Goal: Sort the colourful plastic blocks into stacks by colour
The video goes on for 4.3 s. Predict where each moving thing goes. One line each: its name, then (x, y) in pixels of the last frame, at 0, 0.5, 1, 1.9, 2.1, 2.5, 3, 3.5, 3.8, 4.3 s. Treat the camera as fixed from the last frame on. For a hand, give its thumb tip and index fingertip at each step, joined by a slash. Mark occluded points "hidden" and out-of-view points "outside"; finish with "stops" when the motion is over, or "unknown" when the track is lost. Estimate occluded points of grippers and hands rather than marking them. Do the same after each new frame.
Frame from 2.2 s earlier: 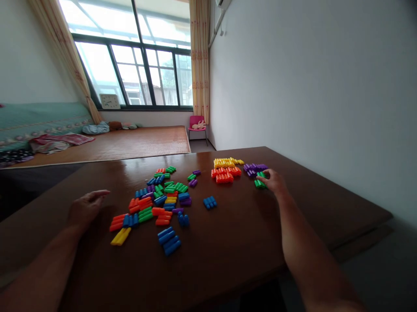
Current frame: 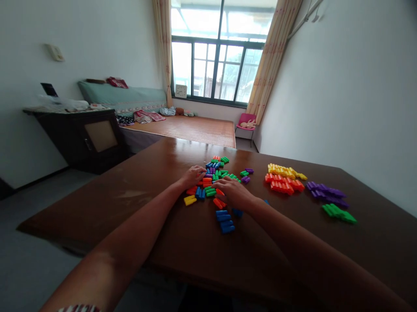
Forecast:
green block: (210, 192) (290, 203) (368, 213) (354, 214) stops
green block: (233, 178) (233, 178) (233, 178) (233, 178) (233, 178) (233, 178) (279, 178) (345, 179) (365, 216) (355, 215)
right hand: (217, 197)/(213, 191) (226, 176)/(222, 172) (374, 205)/(372, 206) (337, 192)/(332, 185) (279, 195)/(272, 190) (234, 180)/(233, 172) (237, 183)/(236, 178) (342, 186)/(345, 181) (364, 217)/(371, 220) (363, 216)/(360, 216)

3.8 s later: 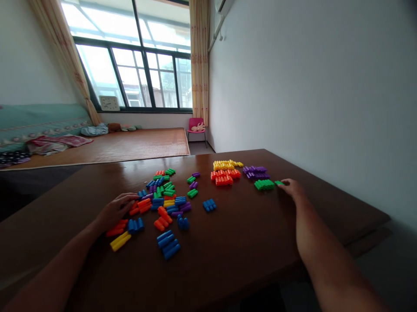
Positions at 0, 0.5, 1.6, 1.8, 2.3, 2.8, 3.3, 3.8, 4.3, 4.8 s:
purple block: (186, 208) (186, 208) (195, 198) (227, 163) (260, 174) hidden hidden hidden hidden hidden
blue three-tube block: (209, 205) (209, 205) (209, 205) (209, 205) (209, 205) (209, 205) (213, 209) (225, 202) (204, 203) hidden
left hand: (136, 203)/(139, 199) (136, 202)/(140, 199) (125, 197)/(131, 198) (127, 197)/(132, 199) (128, 199)/(131, 199) (129, 199)/(133, 200) stops
right hand: (279, 184)/(283, 184) (279, 183)/(278, 184) (197, 199)/(197, 194) (228, 167)/(229, 164) (260, 173)/(262, 174) (227, 177)/(225, 176) (212, 211)/(208, 206) (223, 199)/(223, 197) (201, 199)/(201, 195) (185, 215)/(183, 212)

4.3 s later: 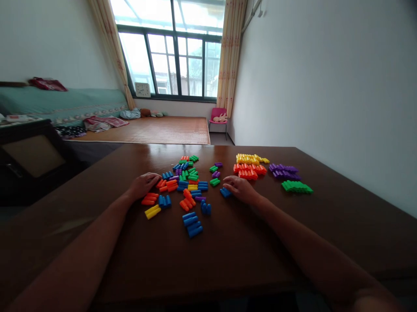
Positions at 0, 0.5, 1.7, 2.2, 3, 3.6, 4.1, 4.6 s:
green block: hidden hidden (237, 165) (309, 183) (306, 190) (306, 190) hidden hidden
green block: hidden hidden hidden hidden hidden (200, 169) (297, 177) (320, 185)
left hand: (161, 178)/(162, 179) (161, 178)/(162, 180) (160, 178)/(162, 179) (159, 178)/(160, 178) (160, 178)/(162, 181) (157, 178)/(161, 180) (158, 176)/(160, 177) (152, 180)/(152, 181)
right hand: (224, 188)/(223, 184) (209, 200)/(206, 196) (238, 169)/(238, 162) (314, 182)/(316, 182) (223, 176)/(220, 173) (204, 174)/(201, 169) (296, 183)/(291, 172) (316, 192)/(308, 180)

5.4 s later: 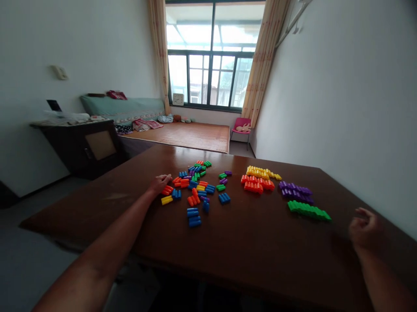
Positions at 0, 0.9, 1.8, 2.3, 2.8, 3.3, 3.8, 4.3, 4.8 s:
small blue block: (206, 206) (248, 205) stops
blue block: (193, 213) (193, 213) (193, 213) (192, 215) (257, 195) (263, 203) (260, 205) (256, 206) (256, 206)
blue block: (195, 222) (195, 222) (195, 222) (195, 222) (195, 222) (195, 222) (195, 222) (206, 214) (210, 211)
right hand: (345, 215)/(349, 201) (244, 203)/(243, 201) (243, 199)/(246, 191) (189, 220)/(191, 210) (256, 194)/(254, 192) (260, 204)/(262, 198) (240, 193)/(240, 185) (210, 219)/(204, 210) (211, 202)/(208, 197)

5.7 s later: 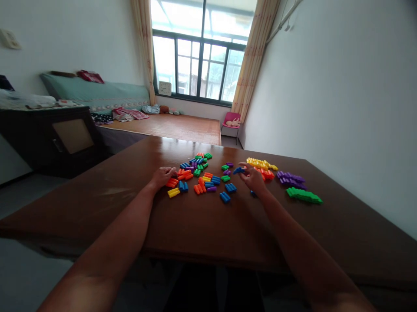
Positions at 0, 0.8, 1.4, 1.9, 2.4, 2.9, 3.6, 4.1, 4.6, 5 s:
blue three-tube block: (230, 187) (230, 187) (230, 187) (230, 187) (230, 187) (230, 187) (230, 187) (230, 187) (229, 188) (256, 206)
blue block: (238, 171) (266, 189) hidden hidden hidden hidden hidden hidden hidden hidden
blue three-tube block: (183, 186) (183, 186) (183, 186) (183, 186) (183, 186) (183, 187) (257, 176) (262, 183) (268, 191) hidden
right hand: (240, 174)/(239, 167) (266, 194)/(265, 185) (265, 195)/(265, 185) (265, 195)/(264, 182) (256, 192)/(253, 184) (192, 193)/(182, 185) (254, 180)/(254, 172) unknown

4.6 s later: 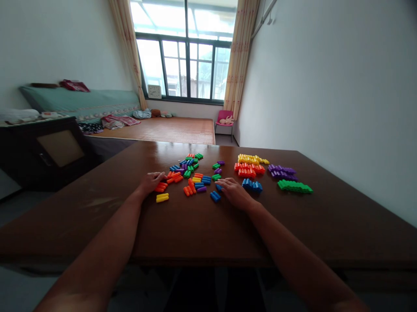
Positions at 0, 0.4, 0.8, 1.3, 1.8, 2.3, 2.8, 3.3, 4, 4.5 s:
blue three-tube block: (220, 187) (246, 203) (264, 203) (262, 189) (264, 190) (264, 190) hidden hidden hidden hidden
blue block: (215, 197) (215, 197) (215, 197) (215, 197) (215, 197) (263, 172) (264, 186) stops
blue block: (207, 180) (207, 180) (207, 180) (207, 180) (207, 180) (207, 180) (207, 180) (207, 180) (227, 195) (245, 195)
right hand: (225, 189)/(217, 184) (248, 210)/(242, 204) (266, 207)/(261, 201) (265, 195)/(260, 187) (230, 188)/(226, 181) (258, 181)/(259, 172) (262, 190)/(261, 182) (215, 187)/(211, 180) (229, 197)/(224, 192) (244, 197)/(237, 194)

